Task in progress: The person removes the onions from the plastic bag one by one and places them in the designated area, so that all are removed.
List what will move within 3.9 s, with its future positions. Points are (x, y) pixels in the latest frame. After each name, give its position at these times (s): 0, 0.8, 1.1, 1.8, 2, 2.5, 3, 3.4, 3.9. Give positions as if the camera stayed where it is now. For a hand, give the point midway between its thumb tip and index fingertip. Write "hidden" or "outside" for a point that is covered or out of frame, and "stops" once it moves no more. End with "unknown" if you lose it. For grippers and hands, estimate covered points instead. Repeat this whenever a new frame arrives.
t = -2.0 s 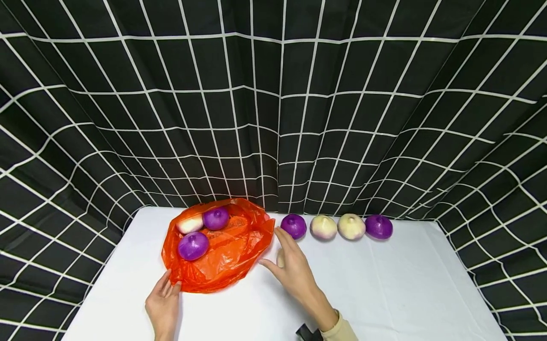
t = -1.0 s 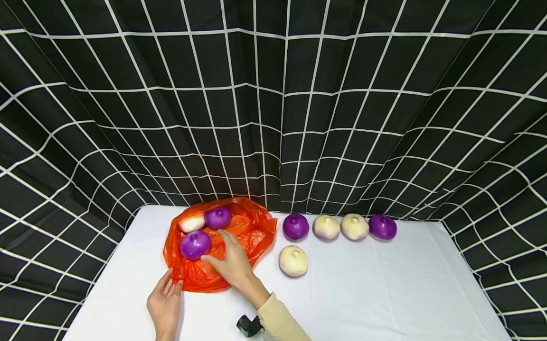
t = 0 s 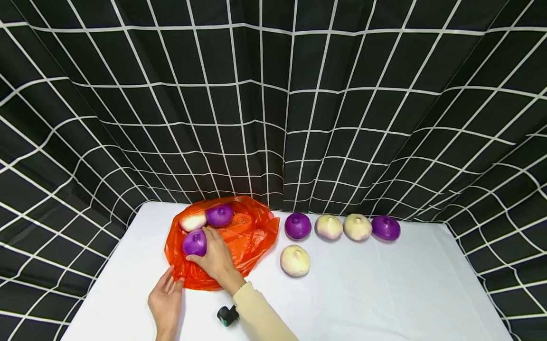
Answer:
purple onion: (196, 243) (210, 248) (218, 254) (248, 263) (271, 258) (312, 260) (330, 263) stops
right hand: (200, 241) (213, 245) (220, 252) (251, 264) (274, 258) (318, 261) (335, 264) (337, 264) (331, 246)

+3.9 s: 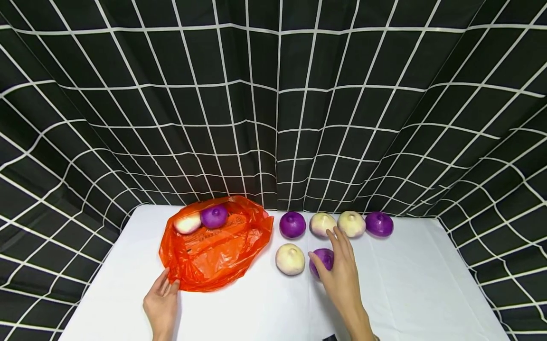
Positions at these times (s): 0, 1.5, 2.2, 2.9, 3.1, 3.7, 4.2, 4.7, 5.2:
purple onion: (214, 216) (213, 215) (213, 219) (214, 226) (217, 231) (238, 245) (267, 246) (294, 246) (341, 249)
right hand: (325, 243) (220, 214) (218, 218) (218, 225) (221, 229) (241, 244) (271, 246) (301, 247) (346, 248)

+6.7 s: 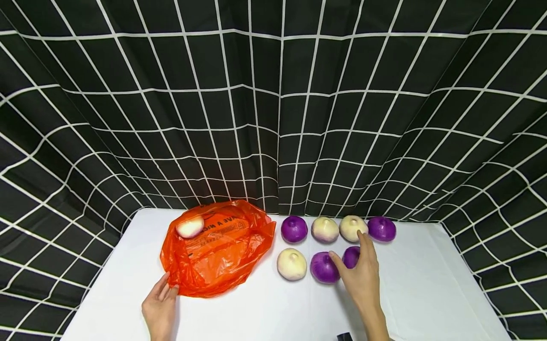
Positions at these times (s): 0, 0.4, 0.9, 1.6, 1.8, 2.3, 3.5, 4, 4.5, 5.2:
white onion: (190, 226) (190, 226) (190, 226) (191, 226) (190, 227) (190, 227) (231, 241) (265, 239) (309, 242) (368, 256)
right hand: (350, 243) (275, 247) (222, 238) (199, 226) (193, 228) (195, 227) (235, 238) (271, 237) (318, 242) (380, 255)

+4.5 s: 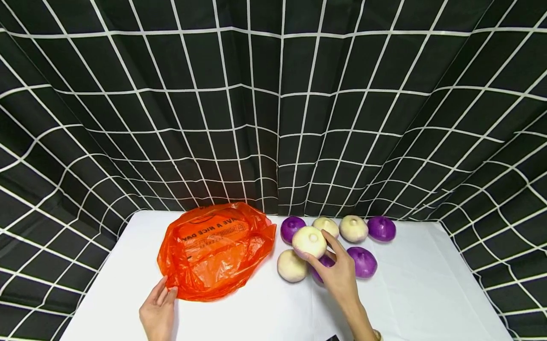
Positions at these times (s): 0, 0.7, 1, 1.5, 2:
white onion: (309, 243) (369, 256) (388, 263) (398, 262) (395, 262)
right hand: (319, 243) (381, 256) (399, 262) (410, 262) (406, 261)

